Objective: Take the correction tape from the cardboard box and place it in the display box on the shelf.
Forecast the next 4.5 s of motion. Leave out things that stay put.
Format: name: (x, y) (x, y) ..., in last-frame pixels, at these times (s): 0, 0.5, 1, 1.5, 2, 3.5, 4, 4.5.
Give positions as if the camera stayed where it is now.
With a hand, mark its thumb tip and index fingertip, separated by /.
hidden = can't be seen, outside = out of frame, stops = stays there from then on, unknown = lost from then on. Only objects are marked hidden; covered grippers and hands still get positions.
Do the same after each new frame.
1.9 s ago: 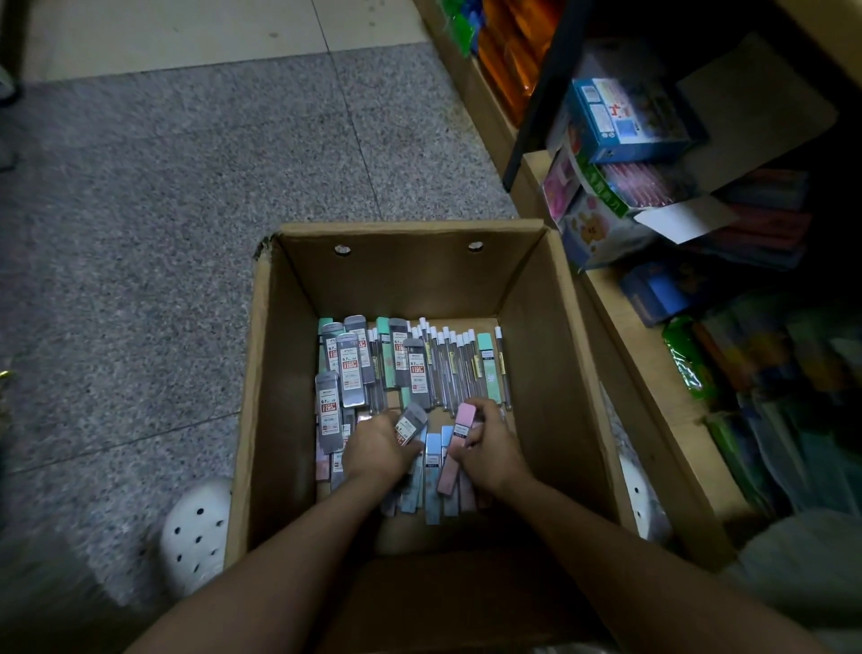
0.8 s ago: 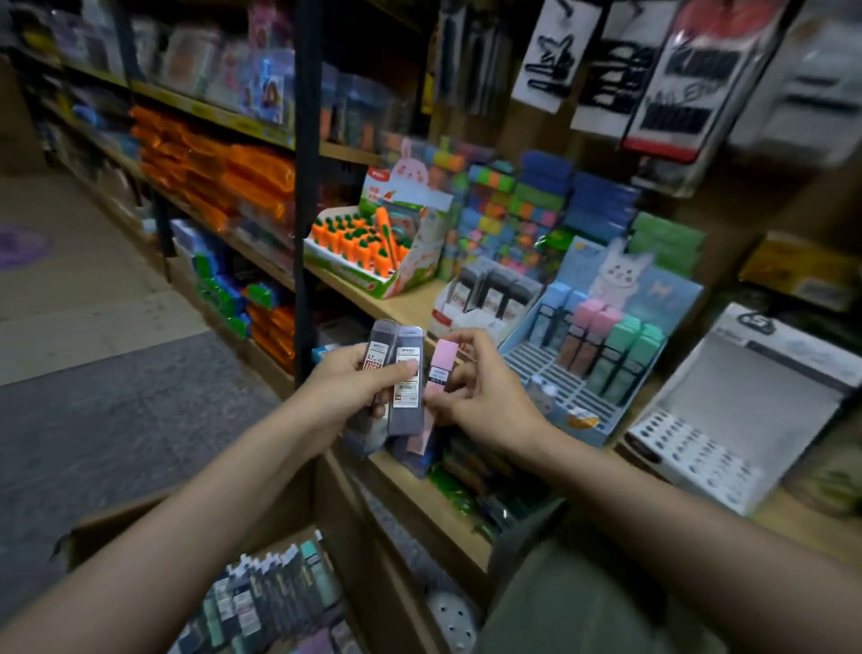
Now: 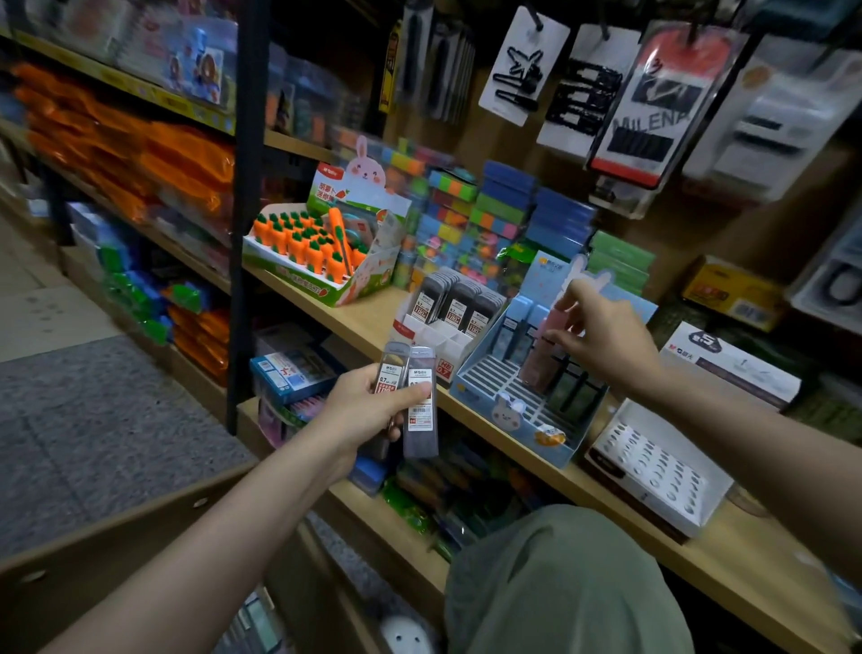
gray case with white label: (420, 402) (421, 410) (428, 407) (445, 366) (459, 297) hidden hidden hidden
gray case with white label: (389, 383) (389, 391) (396, 388) (374, 388) (367, 369) (458, 304) (454, 314) hidden
left hand: (430, 386)/(424, 383) (429, 394)/(424, 389) (435, 394)/(431, 389) (412, 375)/(408, 367) (379, 369)/(378, 343) (473, 372)/(396, 306) (465, 363)/(406, 303) (201, 585)/(198, 579)
right hand: (546, 333)/(562, 311) (538, 342)/(551, 326) (497, 333)/(509, 300) (458, 340)/(462, 318) (463, 278)/(476, 257) (453, 276)/(463, 266) (470, 302)/(472, 267) (276, 537)/(273, 541)

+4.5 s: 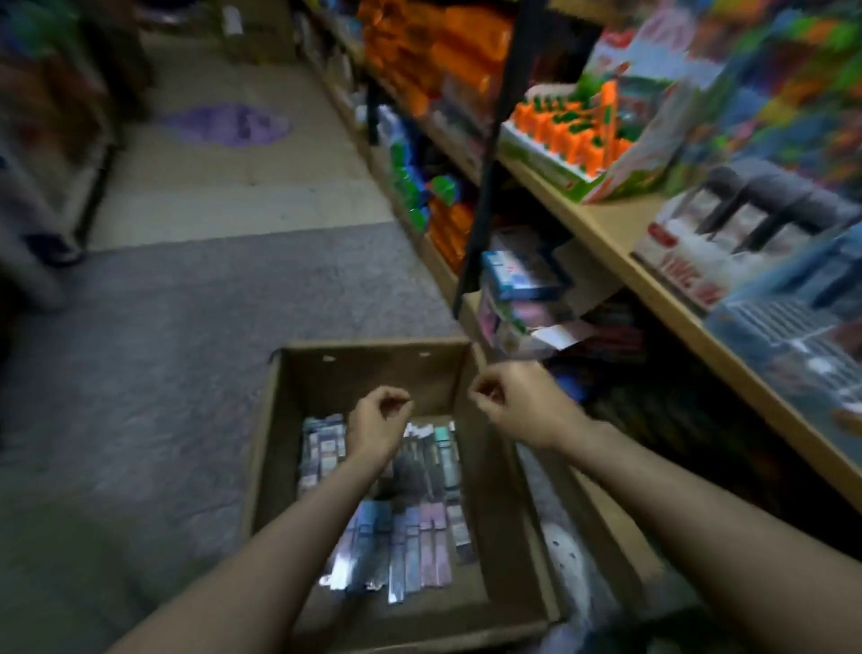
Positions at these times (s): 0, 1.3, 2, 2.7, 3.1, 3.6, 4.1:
mint green slim case: (447, 457) (438, 440) (414, 449) (584, 344) outside outside outside
gray case with white label: hidden (384, 468) (376, 452) (534, 330) (761, 287) (775, 320) (801, 333)
left hand: (413, 409)/(412, 404) (393, 475)/(379, 432) (377, 444)/(367, 421) (540, 308)/(553, 282) (781, 254)/(801, 225) (788, 321)/(805, 264) (810, 331)/(826, 302)
right hand: (473, 395)/(470, 399) (426, 460)/(427, 435) (408, 448)/(414, 418) (582, 318)/(599, 282) outside outside outside

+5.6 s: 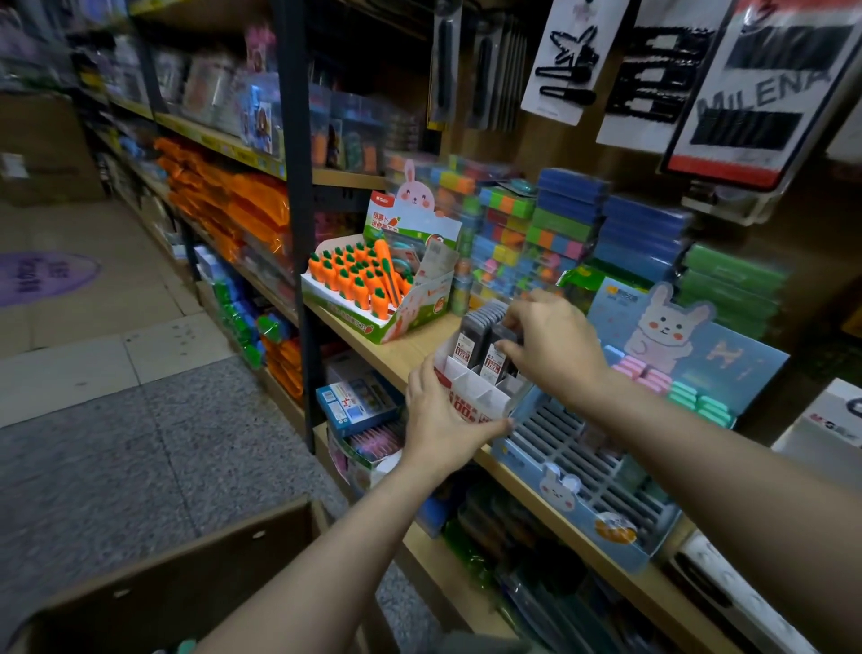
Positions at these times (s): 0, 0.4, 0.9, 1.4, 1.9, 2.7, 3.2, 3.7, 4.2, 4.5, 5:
left hand: (516, 423)/(444, 347) (450, 451)/(414, 383) outside outside outside outside outside outside outside outside outside
right hand: (499, 337)/(511, 325) (503, 366)/(496, 349) outside outside outside outside/(247, 647) (202, 637)/(209, 643) outside/(223, 621) outside (241, 647)/(247, 619) outside/(234, 649)

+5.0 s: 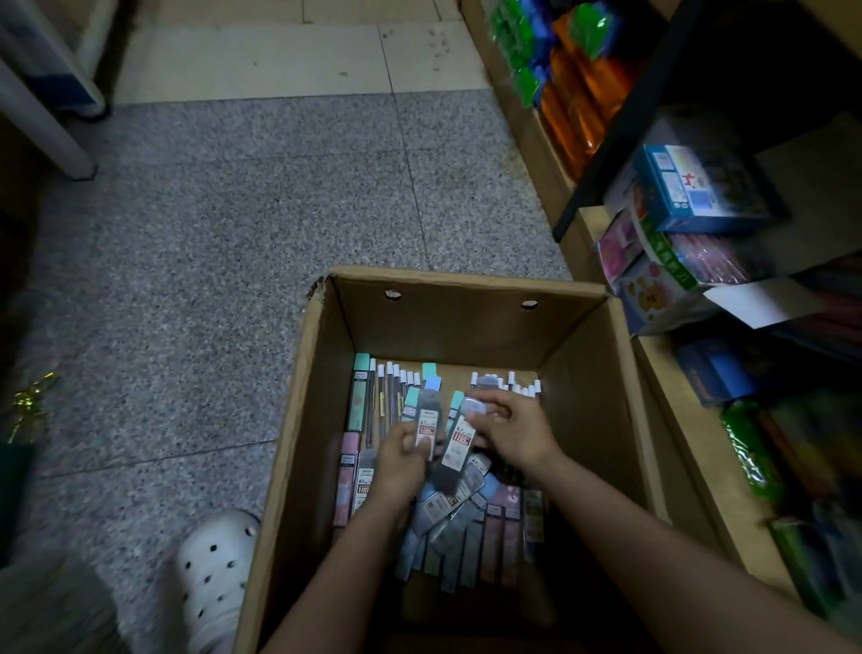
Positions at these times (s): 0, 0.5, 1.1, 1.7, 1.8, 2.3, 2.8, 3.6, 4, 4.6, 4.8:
gray case with white label: (426, 427) (390, 419) (390, 424) (693, 265) outside outside outside outside outside hidden hidden
gray case with white label: (458, 444) (402, 424) (401, 427) (723, 287) outside hidden outside outside outside hidden hidden
blue slim case: (416, 385) (416, 385) (433, 409) hidden hidden hidden hidden hidden hidden hidden hidden
left hand: (424, 439)/(430, 435) (404, 430)/(406, 422) (403, 433)/(403, 421) (708, 278)/(705, 264) outside unknown
right hand: (470, 416)/(467, 397) (453, 403)/(462, 375) (430, 414)/(447, 375) outside outside unknown

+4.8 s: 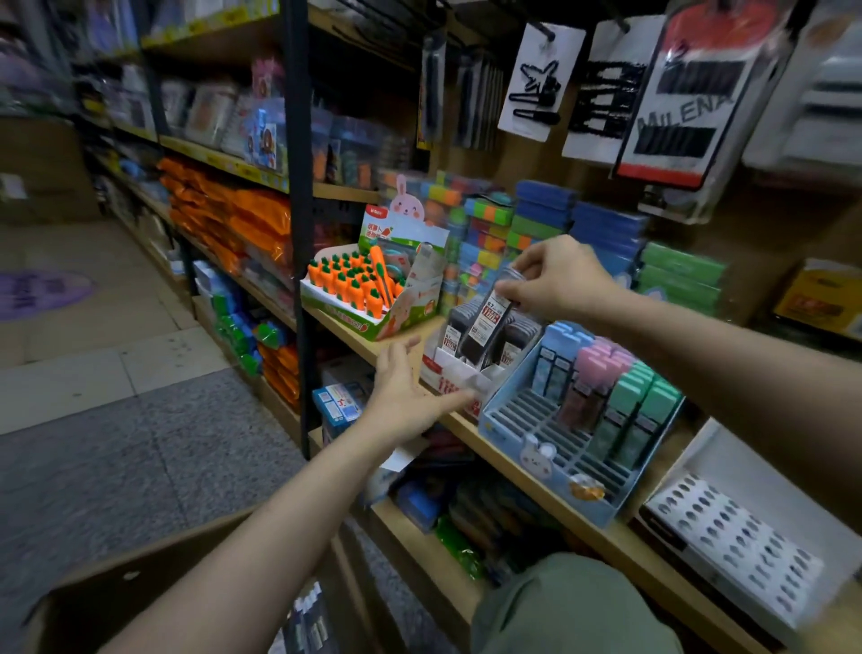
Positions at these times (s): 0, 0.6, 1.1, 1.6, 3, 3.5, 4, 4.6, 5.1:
gray case with white label: (489, 321) (481, 334) (479, 345) (479, 345) hidden hidden hidden hidden hidden
gray case with white label: hidden hidden hidden hidden outside outside (334, 466) (420, 431) (411, 425)
blue slim case: hidden hidden hidden hidden outside (279, 651) (364, 470) (571, 357) (545, 365)
left hand: (474, 390)/(421, 338) (505, 400)/(437, 325) (496, 398)/(434, 331) (457, 419)/(432, 366) outside outside/(221, 610) (341, 459)/(342, 411) (426, 418)/(416, 383) (418, 412)/(411, 393)
right hand: (492, 281)/(509, 280) (482, 303)/(495, 301) (467, 350)/(483, 302) (517, 343)/(507, 339) outside outside/(290, 617) (374, 447)/(374, 410) (570, 337)/(595, 306) (546, 349)/(562, 322)

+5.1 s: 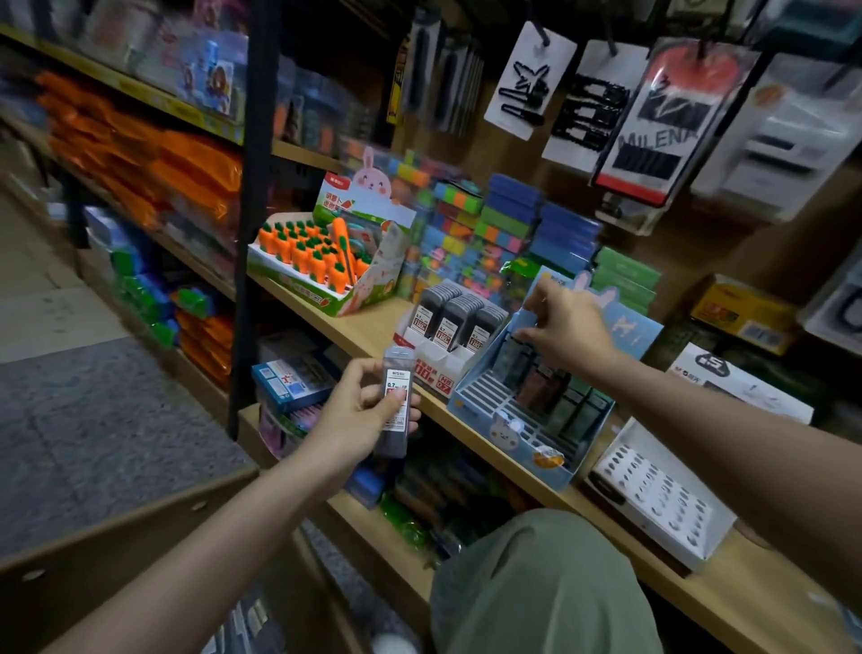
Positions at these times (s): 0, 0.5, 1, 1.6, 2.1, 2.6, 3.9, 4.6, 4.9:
gray case with white label: (395, 401) (394, 404) (400, 393) (489, 315) (476, 340) hidden hidden hidden hidden
blue slim case: (520, 348) (505, 355) (504, 341) (504, 341) hidden hidden hidden hidden hidden
gray case with white label: hidden hidden hidden hidden hidden hidden outside (216, 570) (305, 434)
mint green slim case: hidden hidden hidden hidden hidden hidden outside (181, 542) (265, 411)
left hand: (400, 388)/(395, 370) (401, 391)/(397, 371) (405, 381)/(407, 367) (441, 387)/(447, 339) (439, 395)/(446, 342) (398, 420)/(410, 389) outside (190, 565)/(173, 537) (274, 425)/(278, 396)
right hand: (517, 334)/(534, 311) (508, 335)/(522, 314) (405, 358)/(413, 335) (494, 289)/(506, 282) (474, 327)/(486, 311) (457, 327)/(452, 326) outside/(218, 639) (219, 561)/(218, 520) (304, 420)/(315, 384)

